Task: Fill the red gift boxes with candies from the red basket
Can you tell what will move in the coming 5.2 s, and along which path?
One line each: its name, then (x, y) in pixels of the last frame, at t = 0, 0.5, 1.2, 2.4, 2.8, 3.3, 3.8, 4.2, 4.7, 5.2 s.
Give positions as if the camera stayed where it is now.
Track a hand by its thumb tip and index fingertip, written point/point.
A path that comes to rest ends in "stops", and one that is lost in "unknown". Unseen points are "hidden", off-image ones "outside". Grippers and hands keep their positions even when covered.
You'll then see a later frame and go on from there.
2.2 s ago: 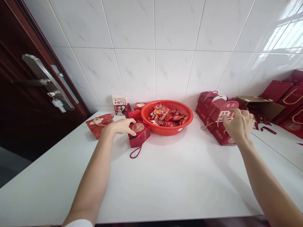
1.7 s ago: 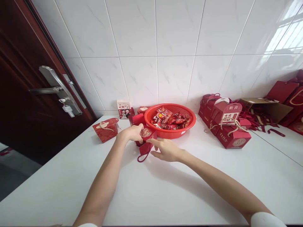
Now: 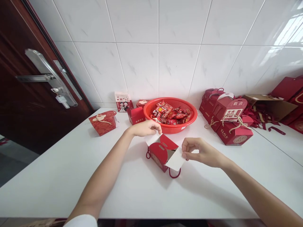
red gift box with dark red cord handles: (163, 153) (161, 154) (164, 152) (170, 146) stops
left hand: (156, 134)/(160, 136) (162, 139)/(158, 140) (150, 157)/(159, 141) (157, 148)/(158, 137) (166, 115)/(168, 115) (168, 114)/(171, 109) (177, 110)/(179, 107) (168, 116)/(172, 114) (175, 102)/(172, 100) (176, 101)/(172, 104)
right hand: (181, 156)/(185, 155) (178, 161)/(167, 155) (176, 158)/(175, 140) (183, 144)/(180, 134) (180, 104)/(180, 106) (178, 107)/(179, 106) (178, 103)/(182, 107) (182, 101)/(184, 105) (178, 102)/(180, 105) (177, 104)/(179, 106)

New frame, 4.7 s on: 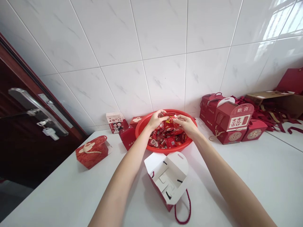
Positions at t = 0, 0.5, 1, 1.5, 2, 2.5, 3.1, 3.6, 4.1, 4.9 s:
red gift box with dark red cord handles: (168, 180) (168, 180) (168, 180) (168, 180) (168, 180) (167, 189) (166, 194) (166, 192) stops
bunch of red candy packets with yellow print: (172, 124) (174, 127) (174, 126) (171, 123) (168, 130) (168, 172) (166, 179) (167, 189) (166, 187) hidden
left hand: (170, 117)/(166, 115) (170, 116)/(168, 120) (171, 114)/(162, 120) (170, 112)/(165, 118) (155, 133)/(154, 134) (149, 187)/(159, 163) (148, 191)/(161, 166) (150, 192)/(159, 162) (151, 187)/(160, 162) (163, 186)/(168, 168)
right hand: (172, 119)/(176, 120) (170, 121)/(175, 122) (172, 119)/(175, 121) (171, 119)/(174, 121) (168, 128)/(171, 129) (164, 176)/(168, 177) (169, 177)/(163, 185) (176, 181)/(170, 184) (181, 180)/(181, 167) (178, 192)/(177, 187)

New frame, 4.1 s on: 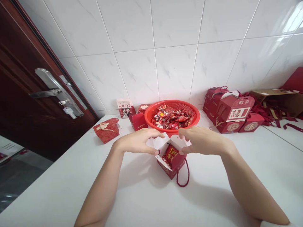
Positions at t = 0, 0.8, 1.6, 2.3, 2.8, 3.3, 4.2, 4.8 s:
red gift box with dark red cord handles: (171, 158) (171, 160) (167, 159) (170, 156) (172, 154) (174, 153) (181, 151) (182, 150)
left hand: (159, 153)/(166, 139) (168, 155)/(173, 143) (166, 157)/(162, 146) (164, 138)/(165, 123) (166, 132)/(166, 129) (160, 149)/(159, 150) (175, 134)/(179, 127) (180, 145)/(176, 134)
right hand: (182, 151)/(183, 143) (180, 159)/(178, 156) (183, 162)/(182, 159) (181, 132)/(177, 126) (175, 135)/(172, 128) (177, 139)/(172, 133) (173, 131)/(172, 120) (181, 130)/(173, 124)

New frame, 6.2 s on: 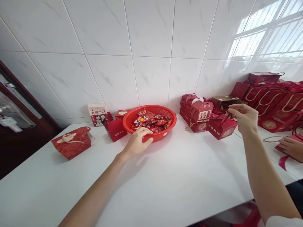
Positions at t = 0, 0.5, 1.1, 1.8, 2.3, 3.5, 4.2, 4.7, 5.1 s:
red gift box with dark red cord handles: (222, 126) (212, 132) (204, 130) (207, 132) stops
red gift box with arched slotted flaps: (116, 129) (116, 129) (116, 129) (116, 129) (110, 129) (163, 158) (163, 162) (158, 159) (151, 156)
left hand: (152, 138)/(153, 135) (152, 138)/(153, 135) (152, 139)/(154, 135) (131, 126)/(134, 123) (107, 127)/(108, 128) (143, 152)/(147, 155) (167, 179)/(159, 152) (157, 177)/(155, 142) (144, 168)/(147, 146)
right hand: (227, 109)/(230, 107) (213, 115)/(215, 115) (207, 117)/(207, 116) (190, 126)/(190, 124) (179, 134)/(176, 133) (172, 148)/(168, 138) (178, 158)/(175, 147) (173, 160)/(173, 147) (166, 154)/(170, 145)

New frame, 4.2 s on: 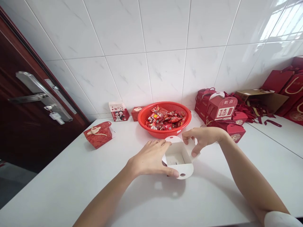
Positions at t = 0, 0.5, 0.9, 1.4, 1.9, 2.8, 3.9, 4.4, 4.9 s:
red gift box with arched slotted flaps: (177, 159) (171, 156) (165, 152) (161, 157) stops
bunch of red and white candy packets: hidden hidden hidden hidden (171, 112) (168, 108) (177, 109) stops
left hand: (181, 177)/(172, 149) (170, 173)/(169, 139) (158, 163)/(160, 142) (166, 130)/(169, 129) (164, 130)/(168, 120) (167, 114)/(169, 102) (167, 131)/(172, 125) (167, 119)/(167, 119) (160, 108)/(159, 101)
right hand: (193, 157)/(189, 145) (187, 158)/(187, 145) (180, 151)/(184, 143) (171, 108)/(175, 112) (170, 110)/(173, 111) (169, 111)/(173, 108) (178, 105)/(179, 105) stops

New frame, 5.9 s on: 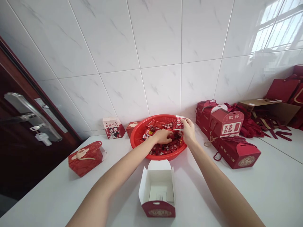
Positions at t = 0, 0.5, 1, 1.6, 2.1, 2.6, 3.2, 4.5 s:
bunch of red and white candy packets: (179, 124) (180, 123) (180, 123) (179, 124) (179, 124) (177, 125) (173, 127) (174, 126)
left hand: (170, 140)/(172, 138) (172, 138)/(175, 132) (175, 149)/(175, 137) (175, 145)/(172, 143) (173, 142)/(171, 144) (170, 124)/(170, 128) (168, 120)/(171, 120) (171, 146)/(175, 142)
right hand: (181, 118)/(182, 121) (181, 118)/(182, 121) (181, 118)/(182, 121) (180, 119)/(181, 122) (180, 119)/(181, 122) (178, 119)/(179, 123) (171, 121)/(172, 123) (174, 119)/(175, 123)

